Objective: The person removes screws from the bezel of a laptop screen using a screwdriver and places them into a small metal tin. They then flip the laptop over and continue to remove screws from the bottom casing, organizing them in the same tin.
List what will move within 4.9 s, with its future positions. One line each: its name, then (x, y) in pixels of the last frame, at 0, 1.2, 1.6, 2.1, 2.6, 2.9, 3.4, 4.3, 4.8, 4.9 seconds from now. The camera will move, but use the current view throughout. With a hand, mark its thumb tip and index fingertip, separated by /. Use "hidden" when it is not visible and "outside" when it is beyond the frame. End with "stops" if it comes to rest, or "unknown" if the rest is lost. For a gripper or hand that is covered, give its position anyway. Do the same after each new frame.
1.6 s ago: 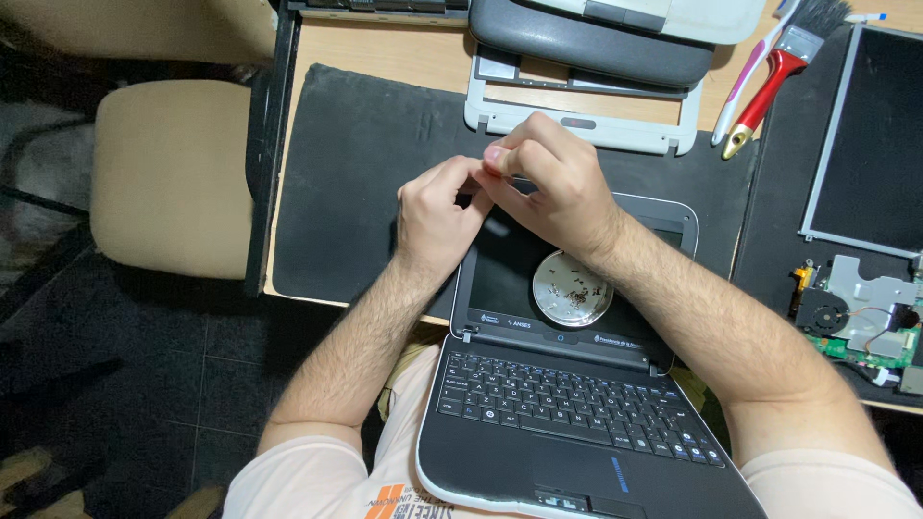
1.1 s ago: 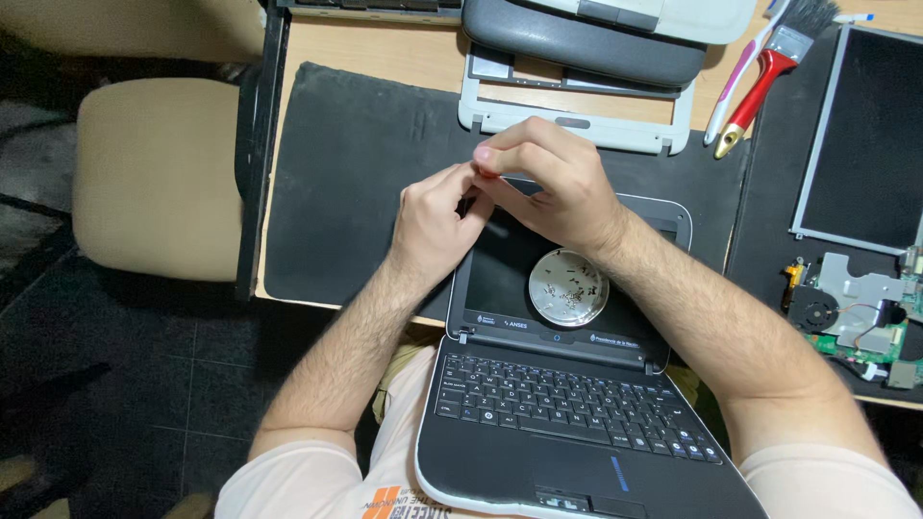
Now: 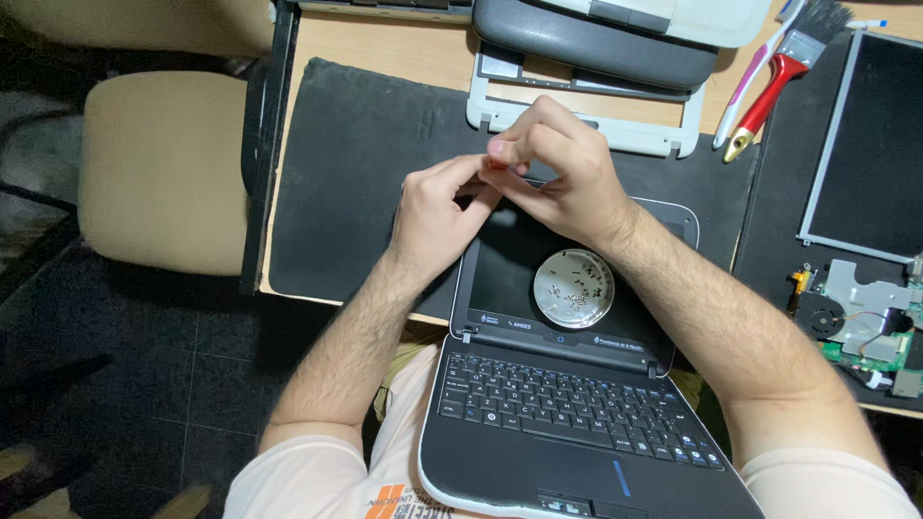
red and orange screwdriver: (493, 163) (492, 167) (505, 162) (724, 200) (686, 198) stops
small round metal screw tin: (573, 288) (573, 288) (573, 288) (573, 288) (573, 288) (571, 284) (417, 214) (408, 205) stops
white netbook with black keyboard: (565, 355) (567, 357) (571, 360) (572, 364) (572, 364) (572, 364) (572, 364) (598, 330) (602, 283) (601, 289)
left hand: (497, 174)/(503, 173) (497, 173)/(486, 181) (522, 191)/(503, 164) (480, 177)/(469, 199) (559, 266)/(563, 238) (533, 262)/(555, 247) (382, 209)/(389, 191) (458, 340)/(460, 333) (475, 291)/(478, 261) (483, 294)/(478, 261)
right hand: (484, 160)/(496, 157) (481, 170)/(504, 165) (491, 173)/(490, 142) (735, 208)/(768, 207) (714, 224)/(718, 221) (669, 291)/(673, 295) (663, 303)/(667, 308) (717, 418)/(804, 380) (729, 309)/(719, 292) (719, 313)/(721, 298)

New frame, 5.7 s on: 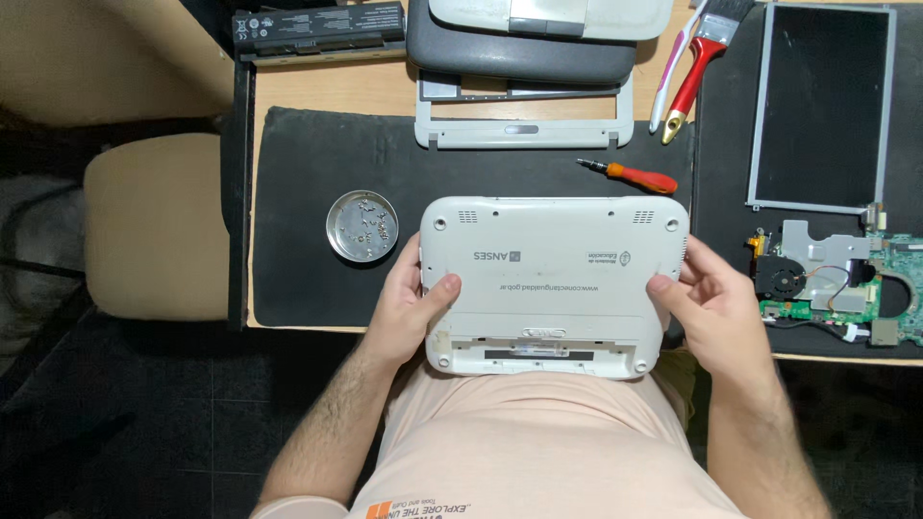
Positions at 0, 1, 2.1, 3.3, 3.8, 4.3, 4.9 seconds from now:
red and orange screwdriver: (630, 176) (630, 176) (630, 176) (617, 234) (630, 213) (631, 215) (638, 215)
white netbook with black keyboard: (551, 285) (548, 290) (547, 292) (552, 253) stops
left hand: (458, 277)/(453, 231) (474, 241)/(460, 211) (529, 345)/(524, 258) (520, 310)/(535, 229) (517, 302)/(535, 229) (531, 293)/(533, 253) (399, 246)/(333, 202)
right hand: (652, 278)/(653, 230) (628, 246)/(652, 211) (589, 323)/(629, 232) (628, 242)/(620, 227) (639, 222)/(631, 206) (639, 223)/(631, 207) (645, 222)/(638, 206)

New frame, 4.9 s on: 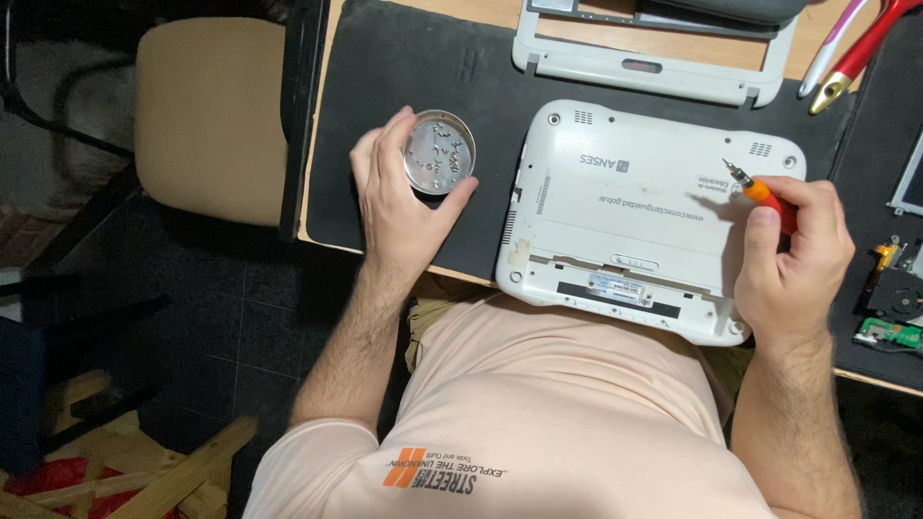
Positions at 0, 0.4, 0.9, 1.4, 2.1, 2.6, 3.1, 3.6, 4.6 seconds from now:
red and orange screwdriver: (763, 196) (736, 202) (523, 140) (506, 150) (514, 146) (514, 149) (513, 151) (512, 152) (606, 167)
small round metal screw tin: (437, 153) (459, 185) (459, 197) (459, 196) (462, 199) (463, 199) (464, 199) (464, 199) (466, 191)
left hand: (471, 182)/(412, 118) (486, 219)/(449, 148) (496, 236)/(453, 178) (497, 228)/(455, 189) (469, 186)/(459, 174) (471, 189)/(464, 182) (463, 187)/(462, 184) (465, 188)/(459, 187) (463, 207)/(453, 208)
right hand: (769, 205)/(764, 185) (734, 210)/(768, 184) (507, 144)/(515, 138) (491, 154)/(496, 145) (501, 150)/(507, 140) (497, 157)/(502, 145) (496, 157)/(502, 146) (495, 158)/(501, 148) (585, 167)/(603, 163)

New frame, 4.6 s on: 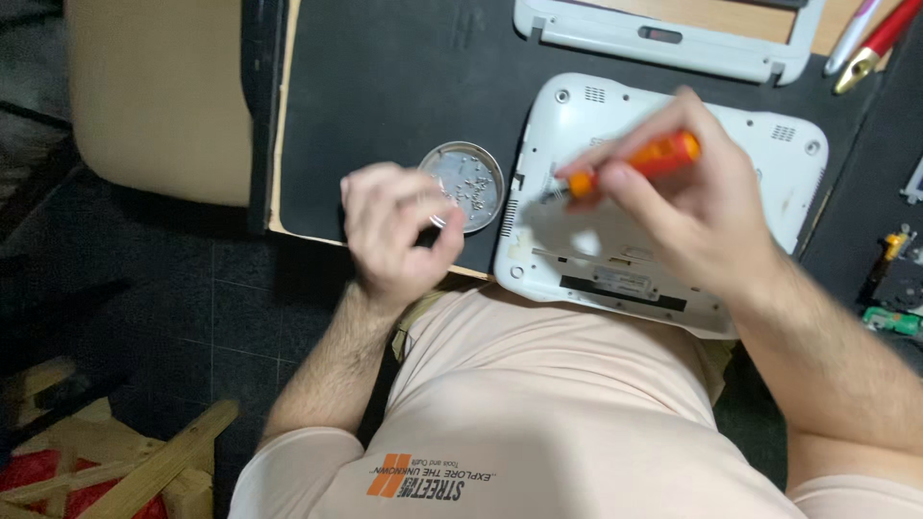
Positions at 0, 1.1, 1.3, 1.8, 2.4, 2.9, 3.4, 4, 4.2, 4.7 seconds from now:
red and orange screwdriver: (627, 167) (629, 300) (618, 300) (605, 305) stops
left hand: (462, 208)/(449, 208) (567, 302)/(557, 291) stops
right hand: (602, 165)/(623, 161) (594, 298)/(627, 277) (584, 299)/(625, 281) (588, 318)/(597, 316) (594, 311)/(610, 308) (598, 312)/(612, 305) (590, 320)/(616, 313) (595, 310)/(621, 316) (597, 311)/(625, 316) (593, 307)/(627, 308)

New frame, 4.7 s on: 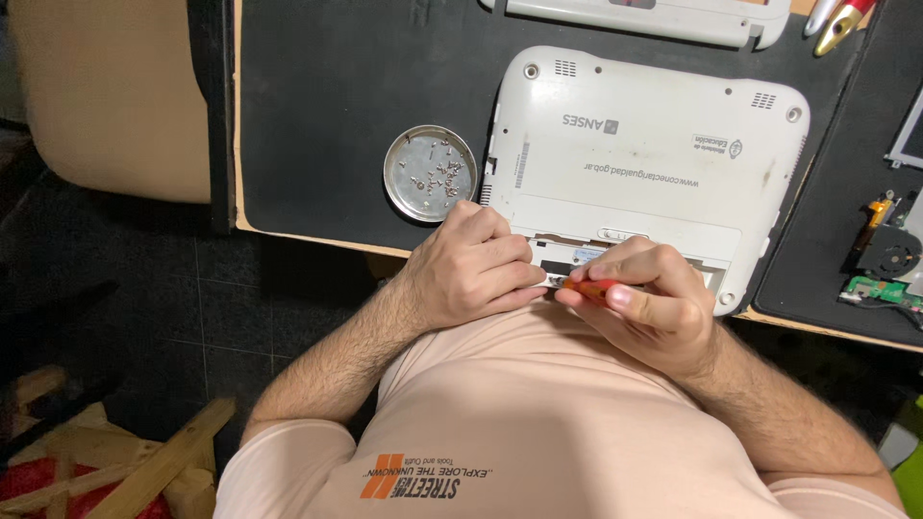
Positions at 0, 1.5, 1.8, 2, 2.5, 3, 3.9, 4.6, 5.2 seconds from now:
red and orange screwdriver: (591, 290) (485, 145) (503, 138) (514, 136) (499, 157) (643, 161) (729, 255) (728, 259) (726, 288)
left hand: (549, 289)/(537, 276) (465, 206)/(419, 177) (464, 208)/(417, 175) (466, 207)/(418, 167) (465, 205)/(423, 170) (530, 223)/(502, 183) (638, 242)/(622, 238) (638, 244)/(626, 237) (635, 298)/(616, 288)
right hand: (574, 291)/(607, 292) (472, 152)/(477, 135) (492, 139)/(505, 110) (505, 137)/(516, 109) (486, 155)/(487, 149) (642, 151)/(674, 132) (721, 260)/(769, 246) (720, 263)/(768, 248) (709, 296)/(760, 260)

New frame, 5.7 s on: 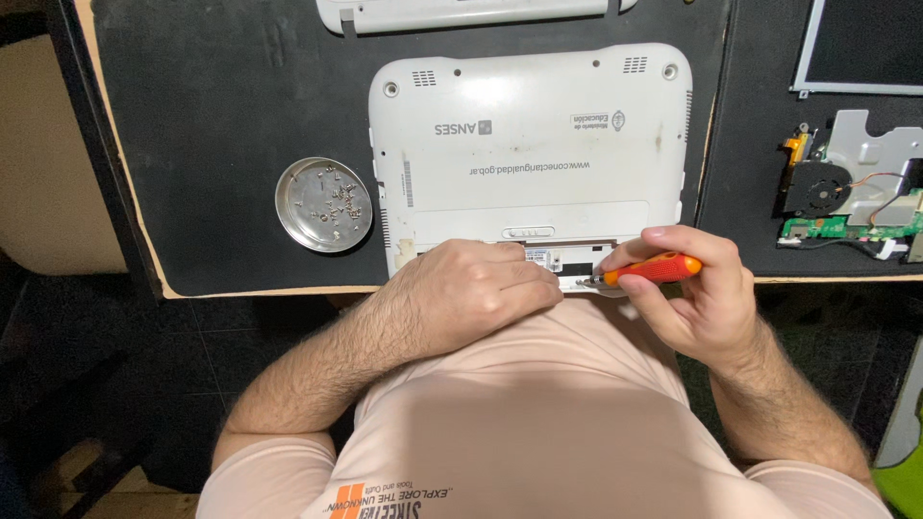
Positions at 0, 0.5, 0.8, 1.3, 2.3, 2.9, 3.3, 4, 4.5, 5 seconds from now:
red and orange screwdriver: (646, 271) (609, 290) (603, 296) hidden hidden hidden hidden hidden hidden (509, 262)
left hand: (540, 289)/(547, 297) (558, 297)/(574, 300) (561, 301)/(575, 304) (555, 296)/(562, 303) (551, 299)/(556, 303) (553, 294)/(553, 306) (552, 297)/(552, 307) (547, 292)/(548, 300) (546, 286)/(543, 301) (342, 271)/(315, 285)
right hand: (628, 279)/(657, 237) (605, 303)/(626, 291) (627, 310)/(648, 320) (633, 298)/(642, 313) (651, 312)/(632, 303) (643, 309)/(637, 323) (641, 313)/(629, 324) (638, 323)/(628, 332) (660, 315)/(649, 308) (486, 290)/(488, 261)

